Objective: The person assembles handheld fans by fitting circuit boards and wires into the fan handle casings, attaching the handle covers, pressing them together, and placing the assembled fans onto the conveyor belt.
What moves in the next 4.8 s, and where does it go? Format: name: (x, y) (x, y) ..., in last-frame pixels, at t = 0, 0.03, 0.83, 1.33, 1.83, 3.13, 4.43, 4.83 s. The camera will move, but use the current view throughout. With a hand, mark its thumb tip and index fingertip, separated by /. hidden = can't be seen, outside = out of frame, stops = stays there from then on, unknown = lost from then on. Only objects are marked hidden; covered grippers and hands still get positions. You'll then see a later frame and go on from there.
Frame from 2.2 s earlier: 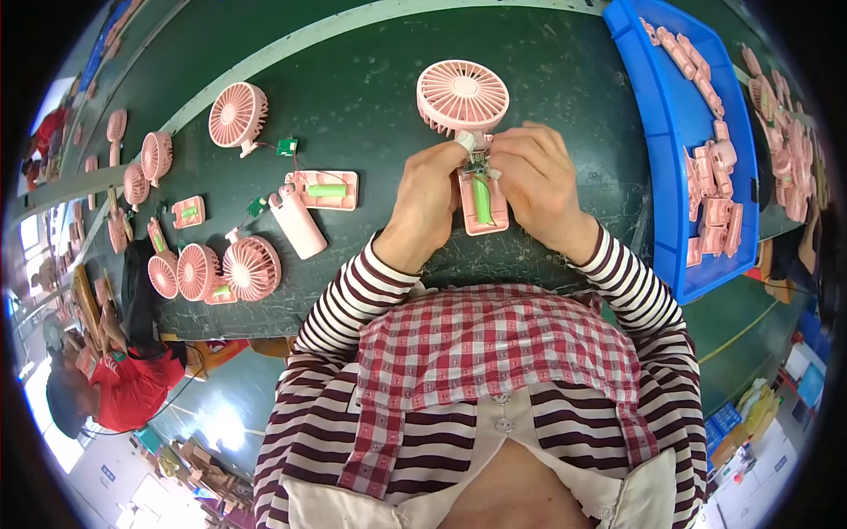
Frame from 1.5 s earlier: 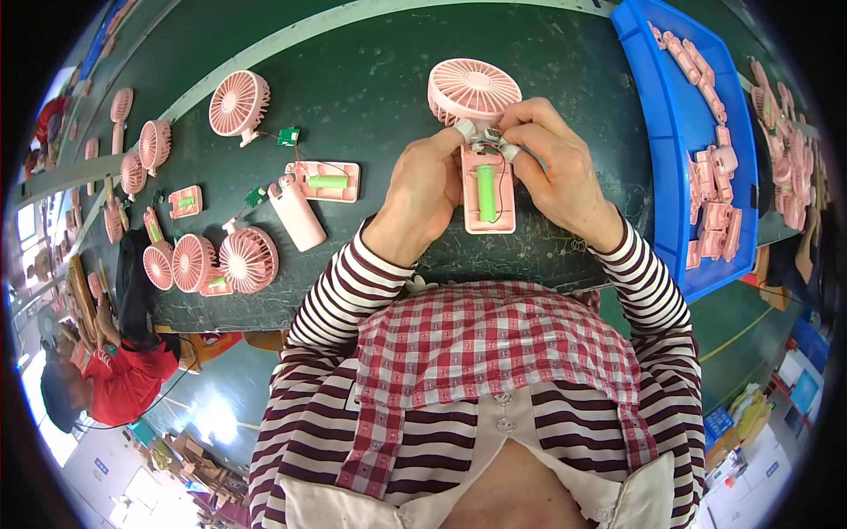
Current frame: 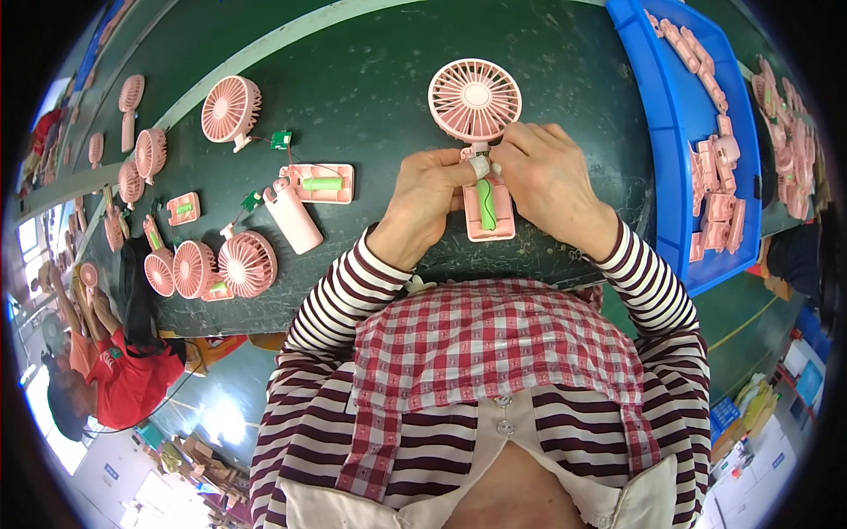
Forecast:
pink handheld fan: (479, 140) (480, 140) (486, 134) (451, 110) (444, 112) (451, 128) (440, 134) (441, 132)
pink handle cover: hidden hidden hidden hidden hidden (726, 127) (480, 171) (462, 170)
left hand: (483, 161)/(491, 161) (483, 161)/(491, 161) (480, 150)/(491, 149) (460, 132)/(468, 110) (450, 131)/(459, 109) (436, 146)/(450, 134) (445, 126)/(474, 135) unknown
right hand: (505, 172)/(505, 159) (506, 172)/(505, 160) (504, 162)/(502, 156) (485, 156)/(502, 127) (491, 158)/(505, 104) (725, 153)/(723, 130) (502, 190)/(513, 138) (484, 187)/(491, 144)

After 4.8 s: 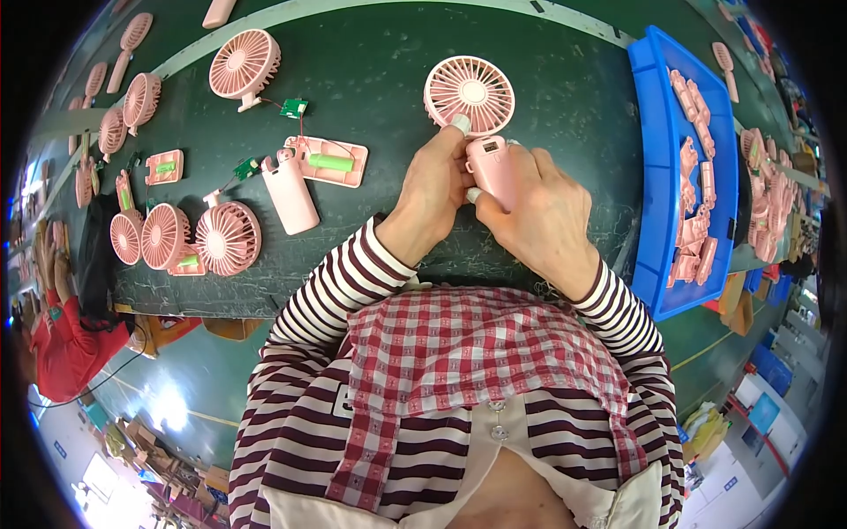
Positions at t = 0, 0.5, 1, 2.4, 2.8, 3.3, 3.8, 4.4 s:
pink handheld fan: (478, 133) (479, 131) (481, 132) (532, 132) (527, 109) outside outside outside
pink handle cover: (494, 172) (499, 172) (501, 178) (553, 180) (544, 161) (544, 36) outside outside
right hand: (495, 194)/(510, 154) (486, 190)/(508, 149) (491, 187)/(511, 146) (475, 190)/(475, 180) (484, 168)/(476, 154) (518, 56)/(518, 42) (477, 6)/outside (242, 89)/(261, 26)

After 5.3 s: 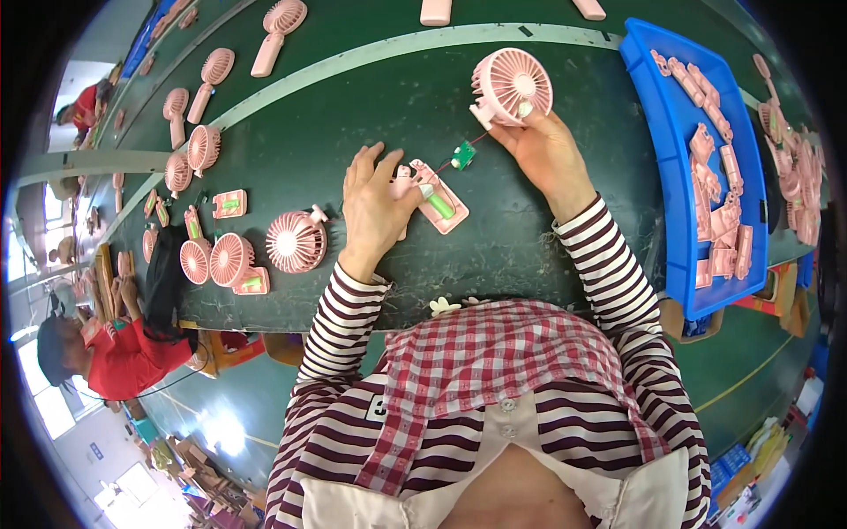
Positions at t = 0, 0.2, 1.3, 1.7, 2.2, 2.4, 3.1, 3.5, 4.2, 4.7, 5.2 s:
round pink fan head: (513, 87) (534, 85) (505, 125) (488, 125) (438, 103) (431, 102) (465, 124) (468, 124) (449, 107) (462, 116) (467, 120)
pink handle casing with green battery: (438, 198) (443, 195) (466, 210) (468, 212) (446, 196) (444, 192) (460, 213) (461, 212) (472, 196) (479, 201) (481, 204)
small green circuit board: (463, 155) (484, 150) (516, 200) (509, 190) (489, 169) (481, 157) (461, 155) (465, 154) (464, 186) (480, 159) (482, 161)
smooth pink handle casing: (400, 198) (392, 209) (339, 203) stops
left hand: (413, 189)/(396, 153) (401, 199)/(392, 168) (478, 189)/(484, 175) (483, 189)/(488, 179) (447, 152)/(462, 159) (433, 145)/(454, 151) (457, 169)/(476, 177) (454, 165)/(476, 174) (449, 146)/(474, 147) (451, 146)/(475, 151) (457, 148)/(481, 154)
right hand: (525, 107)/(508, 88) (539, 103)/(525, 88) (525, 139)/(506, 130) (502, 140)/(492, 119) (509, 147)/(502, 124) (496, 171)/(499, 150) (487, 167)/(482, 149) (493, 164)/(489, 153) (487, 191)/(486, 181) (504, 169)/(498, 159) (506, 165)/(499, 156)

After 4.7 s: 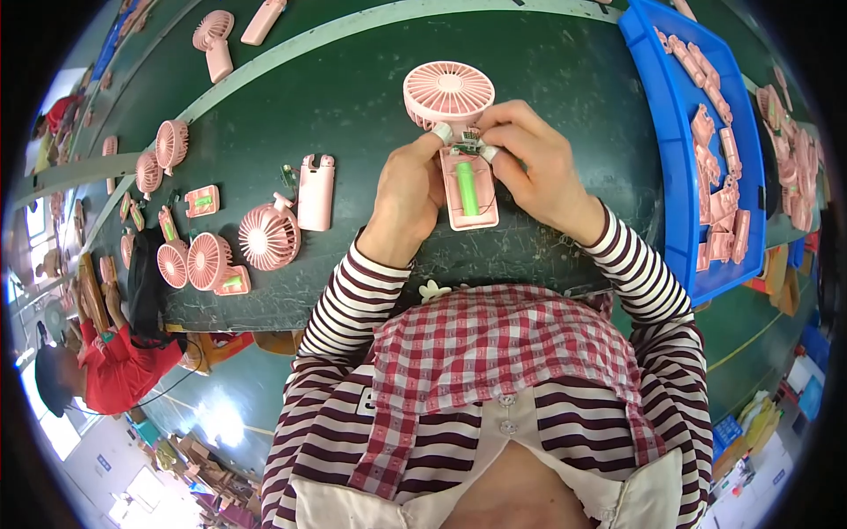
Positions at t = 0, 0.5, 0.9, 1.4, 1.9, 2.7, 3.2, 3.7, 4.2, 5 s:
round pink fan head: (449, 94) (454, 97) (456, 98) (456, 104) (458, 112) (470, 113) (471, 116) (479, 117) stops
pink handle casing with green battery: (468, 185) (470, 189) (471, 192) (478, 200) (478, 206) (484, 207) (486, 210) (491, 210) stops
small green circuit board: (468, 140) (470, 143) (470, 145) (472, 160) (471, 165) (479, 171) (481, 177) (489, 179) stops
left hand: (436, 127)/(463, 131) (443, 128)/(469, 134) (444, 134)/(467, 139) (450, 139)/(475, 146) (473, 171)/(481, 169) (485, 195)/(490, 168) (489, 199)/(494, 177) (497, 199)/(502, 179) stops
right hand: (496, 151)/(490, 140) (498, 147)/(491, 137) (496, 151)/(491, 144) (500, 168)/(491, 160) (497, 183)/(489, 171) (504, 186)/(506, 176) (505, 194)/(506, 184) (514, 191)/(509, 180) stops

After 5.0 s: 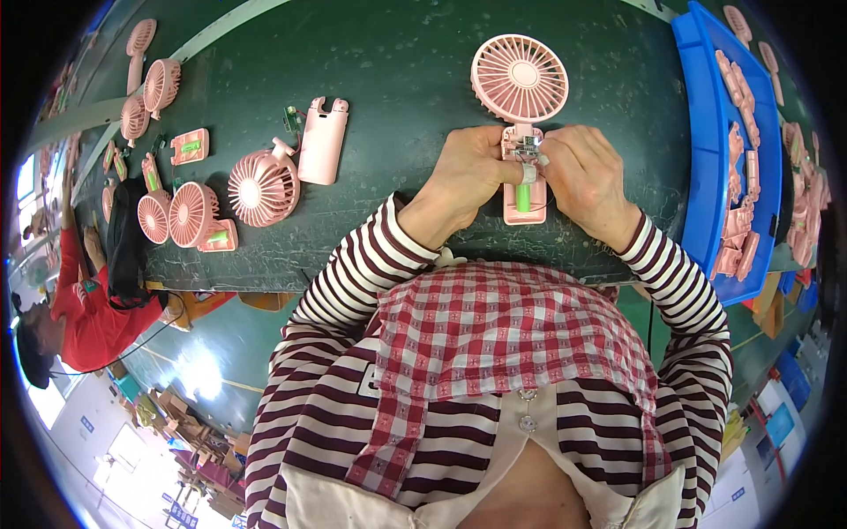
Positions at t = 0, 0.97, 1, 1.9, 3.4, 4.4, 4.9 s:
round pink fan head: (520, 78) (514, 81) (514, 81) (520, 79) (520, 81) (501, 68) (451, 28)
pink handle casing with green battery: (524, 180) (520, 183) (519, 183) (525, 184) (529, 183) (515, 174) (500, 130)
small green circuit board: (527, 148) (525, 144) (525, 144) (525, 147) (533, 149) (518, 135) (491, 96)
left hand: (525, 174)/(537, 149) (519, 152)/(528, 146) (518, 151)/(528, 146) (530, 172)/(538, 152) (530, 152)/(538, 152) (515, 132)/(522, 132) (493, 95)/(503, 87)
right hand: (551, 161)/(548, 149) (545, 169)/(543, 152) (544, 169)/(542, 152) (547, 166)/(548, 151) (558, 165)/(548, 149) (541, 155)/(544, 141) (495, 205)/(532, 132)

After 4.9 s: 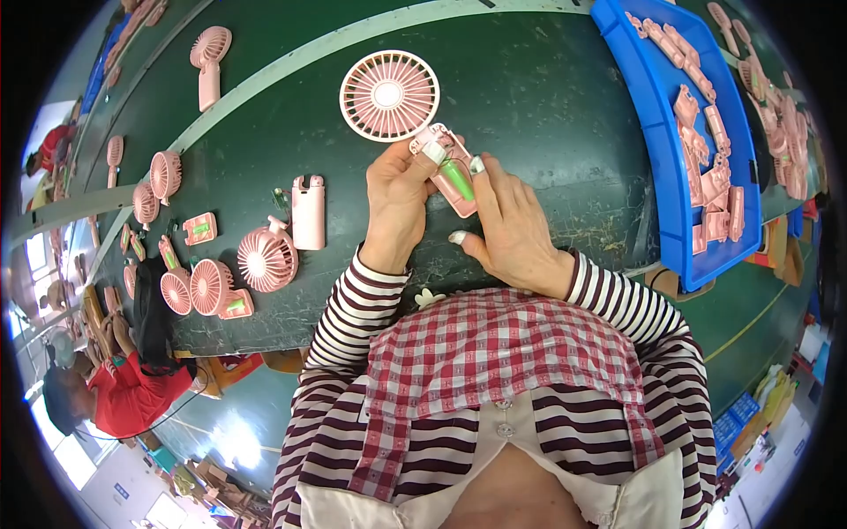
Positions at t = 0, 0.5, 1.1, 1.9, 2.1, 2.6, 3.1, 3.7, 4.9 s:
round pink fan head: (389, 95) (415, 115) (406, 113) (406, 127) (411, 127) (416, 125) (417, 126) (419, 125) (409, 127)
pink handle casing with green battery: (451, 173) (452, 193) (454, 191) (458, 204) (462, 206) (467, 205) (463, 199) stops
small green circuit board: (437, 145) (443, 166) (439, 160) (442, 174) (447, 175) (451, 173) hidden hidden hidden
pink handle cover: hidden hidden hidden (516, 141) (519, 152) (503, 175) (459, 193) (465, 192) (466, 194)
left hand: (436, 144)/(446, 134) (443, 164)/(453, 154) (438, 167)/(449, 153) (439, 174)/(450, 167) (443, 175)/(455, 168) (431, 162)/(456, 164) (415, 150)/(451, 157) (452, 165)/(465, 161) (444, 157)/(458, 161)
right hand: (465, 239)/(479, 167) (478, 248)/(476, 189) (674, 105)/(678, 101) (525, 163)/(517, 114) (532, 175)/(519, 128) (495, 201)/(509, 153) (462, 214)/(468, 162) (464, 211)/(464, 162) (465, 223)/(475, 164)

